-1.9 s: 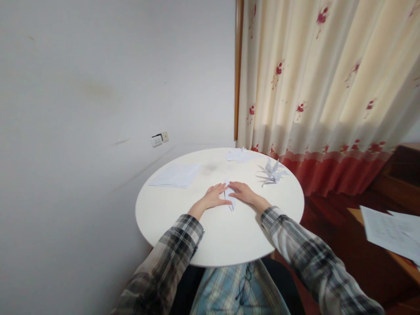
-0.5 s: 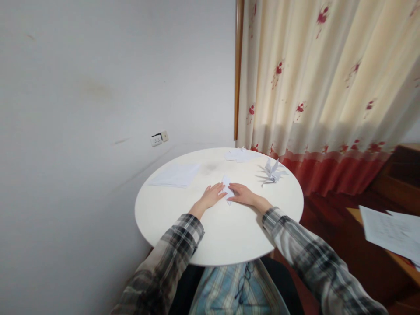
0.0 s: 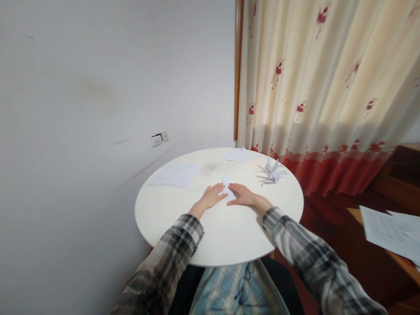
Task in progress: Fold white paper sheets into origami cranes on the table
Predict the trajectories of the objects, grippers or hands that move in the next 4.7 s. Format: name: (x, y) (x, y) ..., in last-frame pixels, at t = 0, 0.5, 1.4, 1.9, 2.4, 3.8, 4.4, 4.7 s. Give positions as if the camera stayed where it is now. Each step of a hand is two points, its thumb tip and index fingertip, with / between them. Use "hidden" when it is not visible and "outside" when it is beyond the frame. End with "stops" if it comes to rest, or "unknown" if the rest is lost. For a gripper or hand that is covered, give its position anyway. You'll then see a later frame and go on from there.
left hand: (228, 195)/(226, 187) (231, 204)/(225, 186) (230, 198)/(225, 186) (230, 197)/(225, 187) (227, 193)/(224, 193) (226, 194)/(225, 195) (225, 193)/(227, 193) (224, 193)/(228, 193)
right hand: (227, 206)/(227, 187) (227, 193)/(226, 187) (227, 204)/(227, 187) (227, 206)/(227, 188) (229, 193)/(230, 193) (231, 195)/(232, 194) (233, 194)/(232, 194) (234, 192)/(232, 193)

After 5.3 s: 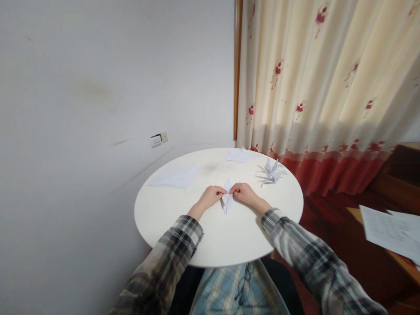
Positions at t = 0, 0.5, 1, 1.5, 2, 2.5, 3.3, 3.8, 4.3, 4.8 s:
left hand: (220, 194)/(227, 194) (227, 195)/(229, 195) (226, 195)/(224, 188) (226, 196)/(224, 183) (227, 196)/(226, 182) (227, 198)/(225, 185) (229, 193)/(227, 193) (226, 184)/(225, 183) (223, 189)/(226, 189) (224, 194)/(228, 191)
right hand: (236, 193)/(229, 194) (230, 195)/(230, 194) (230, 194)/(230, 190) (230, 194)/(230, 184) (231, 195)/(228, 182) (231, 194)/(233, 174) (232, 189)/(232, 179) (231, 185)/(229, 186) (233, 189)/(228, 184) (234, 192)/(227, 189)

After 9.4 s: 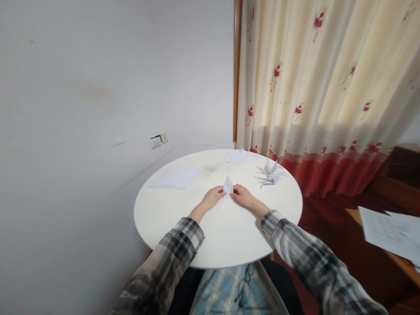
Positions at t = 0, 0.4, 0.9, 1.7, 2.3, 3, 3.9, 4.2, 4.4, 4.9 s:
white origami paper being folded into a crane: (228, 186) (228, 187) (228, 187) (228, 188) (227, 191) (226, 195) (227, 191) (224, 190) (222, 191) (226, 190)
right hand: (231, 194)/(232, 195) (232, 193)/(233, 193) (232, 194)/(230, 183) (231, 194)/(230, 191) (231, 194)/(230, 194) (228, 195)/(229, 192) (232, 194)/(232, 192) (228, 195)/(226, 189) (223, 201)/(222, 188) (226, 196)/(229, 186)

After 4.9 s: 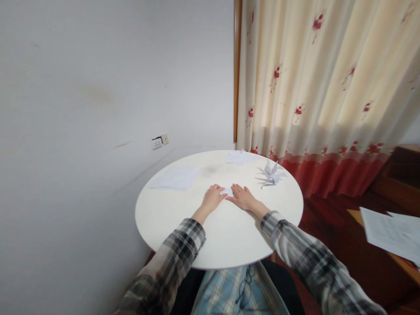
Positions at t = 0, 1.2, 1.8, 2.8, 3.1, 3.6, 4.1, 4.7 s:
right hand: (227, 197)/(230, 187) (232, 194)/(231, 195) stops

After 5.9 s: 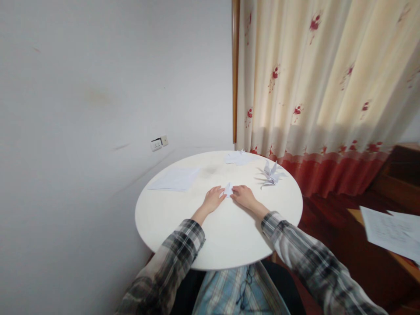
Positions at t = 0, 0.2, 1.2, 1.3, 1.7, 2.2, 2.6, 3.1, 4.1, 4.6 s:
left hand: (225, 195)/(225, 190) (225, 195)/(224, 190) (224, 193)/(225, 188) (223, 193)/(225, 189) (225, 191)/(225, 189) (223, 194)/(224, 182) (224, 190)/(225, 189) (224, 190)/(225, 189) (224, 187)/(222, 188) (223, 184)/(219, 187)
right hand: (232, 195)/(232, 192) (232, 195)/(234, 190) (234, 194)/(233, 183) (234, 193)/(232, 184) (234, 190)/(233, 188) (234, 189)/(234, 188) (234, 188)/(232, 188) (232, 190)/(232, 189) (236, 185)/(236, 187) (236, 184)/(237, 184)

